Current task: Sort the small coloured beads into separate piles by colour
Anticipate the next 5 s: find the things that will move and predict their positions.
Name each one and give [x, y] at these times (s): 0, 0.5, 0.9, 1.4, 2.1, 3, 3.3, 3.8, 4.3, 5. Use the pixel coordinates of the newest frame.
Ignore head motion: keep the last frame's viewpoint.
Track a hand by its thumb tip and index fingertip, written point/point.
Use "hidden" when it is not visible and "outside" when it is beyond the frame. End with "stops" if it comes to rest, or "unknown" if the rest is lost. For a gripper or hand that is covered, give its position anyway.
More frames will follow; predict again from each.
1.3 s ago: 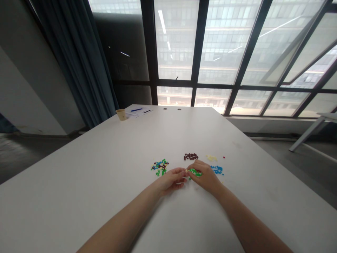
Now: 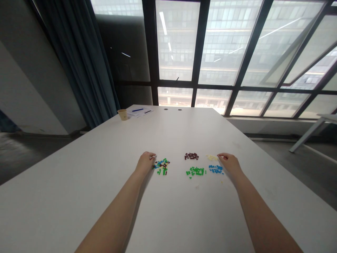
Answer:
pale yellow bead: hidden hidden [175, 159] [184, 170] [184, 171] [185, 171] [189, 167] [214, 160] hidden hidden
left hand: [154, 158]/[157, 157] [160, 155]/[159, 155] [175, 158]/[175, 157] [184, 168]/[182, 163] [183, 168]/[182, 163] [187, 172]/[186, 166] [187, 172]/[186, 166] [181, 166]/[181, 162] [161, 150]/[161, 148] [158, 164]/[160, 164]
right hand: [220, 157]/[218, 157] [219, 157]/[217, 157] [215, 157]/[212, 158] [211, 157]/[210, 159] [203, 162]/[199, 162] [189, 173]/[185, 172] [192, 167]/[189, 168] [216, 159]/[215, 159] [221, 153]/[220, 153] [216, 155]/[214, 156]

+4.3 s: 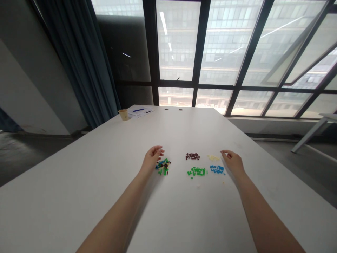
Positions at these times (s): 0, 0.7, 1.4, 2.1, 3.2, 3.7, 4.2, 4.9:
dark brown bead: hidden hidden hidden [168, 159] [179, 166] [184, 171] [191, 153] hidden
left hand: [162, 150]/[162, 148] [159, 164]/[161, 164] [157, 162]/[162, 158] [168, 158]/[166, 156] [178, 167]/[180, 160] [183, 172]/[185, 165] [159, 161]/[161, 157] [159, 161]/[161, 158]
right hand: [223, 153]/[221, 153] [217, 155]/[215, 156] [215, 156]/[214, 157] [211, 157]/[210, 159] [210, 158]/[208, 159] [187, 174]/[184, 171] [193, 152]/[191, 152] [193, 152]/[191, 151]

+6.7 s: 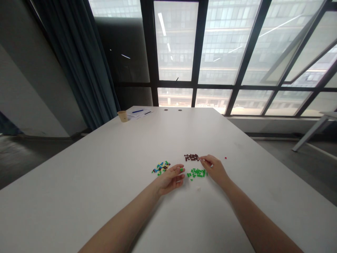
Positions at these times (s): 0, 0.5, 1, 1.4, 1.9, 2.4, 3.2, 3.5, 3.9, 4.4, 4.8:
green bead: [182, 170] [184, 171] [190, 166] [189, 171] hidden hidden hidden hidden hidden hidden hidden
blue bead: hidden hidden hidden hidden hidden hidden hidden [172, 163] [181, 166] [181, 166] [185, 174]
left hand: [181, 168]/[182, 167] [183, 171]/[185, 168] [183, 168]/[182, 166] [177, 162]/[174, 160] [157, 160]/[160, 159] [164, 164]/[164, 164] [164, 161]/[165, 162] [174, 161]/[173, 162] [180, 168]/[179, 165] [180, 168]/[179, 165] [184, 173]/[185, 169]
right hand: [202, 160]/[199, 161] [190, 174]/[186, 169] [192, 168]/[189, 166] [192, 171]/[188, 171] [204, 159]/[201, 159] [201, 162]/[199, 163] [203, 161]/[200, 162] [203, 160]/[201, 162] [201, 161]/[199, 163] [199, 163]/[196, 163] [189, 176]/[184, 173]

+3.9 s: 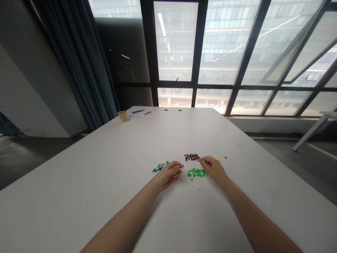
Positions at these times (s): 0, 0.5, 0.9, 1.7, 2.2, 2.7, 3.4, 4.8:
blue bead: [181, 166] [182, 166] [185, 173] [214, 169] hidden hidden hidden hidden
pale yellow bead: hidden hidden hidden hidden hidden hidden [170, 160] [185, 171]
left hand: [180, 167]/[179, 165] [180, 167]/[179, 164] [184, 173]/[185, 169] [185, 174]/[183, 169] [172, 160]/[171, 158] [161, 164]/[165, 164] [170, 161]/[171, 160] [185, 172]/[185, 169]
right hand: [201, 161]/[199, 163] [199, 163]/[196, 162] [189, 175]/[184, 172] [216, 172]/[213, 172] [214, 169]/[212, 171] [207, 167]/[208, 171] [207, 166]/[208, 170] [190, 175]/[186, 168]

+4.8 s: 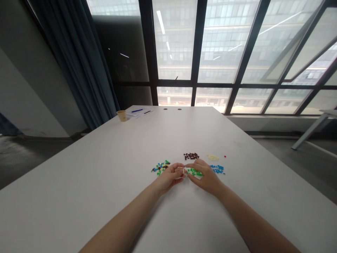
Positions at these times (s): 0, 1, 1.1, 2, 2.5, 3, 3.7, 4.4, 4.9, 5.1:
pale yellow bead: [184, 170] [220, 160] [220, 160] hidden hidden hidden hidden hidden hidden hidden
green bead: hidden hidden hidden hidden hidden [172, 160] [182, 170] [185, 173] [207, 157] [199, 166]
left hand: [184, 171]/[184, 168] [185, 172]/[185, 170] [185, 172]/[185, 170] [164, 161]/[168, 158] [165, 163]/[169, 166] [173, 161]/[173, 159] [182, 169]/[180, 161] [185, 173]/[183, 163] [174, 159]/[174, 157] [174, 159]/[174, 157]
right hand: [189, 175]/[185, 168] [221, 161]/[221, 160] [221, 161]/[221, 160] [203, 162]/[209, 169] [195, 170]/[202, 175] [195, 170]/[202, 175] [193, 168]/[193, 171] [187, 175]/[183, 174] [209, 158]/[206, 158] [201, 166]/[199, 166]

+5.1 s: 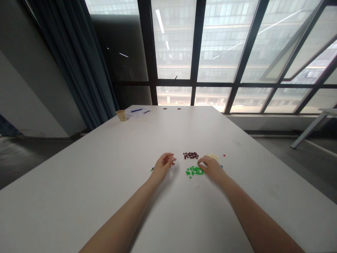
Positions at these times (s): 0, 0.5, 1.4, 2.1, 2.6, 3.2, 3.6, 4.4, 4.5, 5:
green bead: hidden hidden hidden [177, 164] [180, 167] [184, 171] [187, 167] hidden hidden hidden
left hand: [174, 158]/[174, 156] [169, 156]/[168, 153] [168, 164]/[168, 164] [175, 162]/[176, 161] [178, 165]/[180, 164] [184, 172]/[186, 167] [175, 161]/[175, 159] [170, 162]/[172, 159] [170, 163]/[173, 160] [170, 164]/[173, 164]
right hand: [201, 165]/[198, 165] [203, 163]/[199, 163] [204, 158]/[203, 161] [204, 158]/[202, 161] [198, 161]/[194, 160] [186, 173]/[183, 173] [189, 167]/[186, 168] [194, 165]/[190, 165] stops

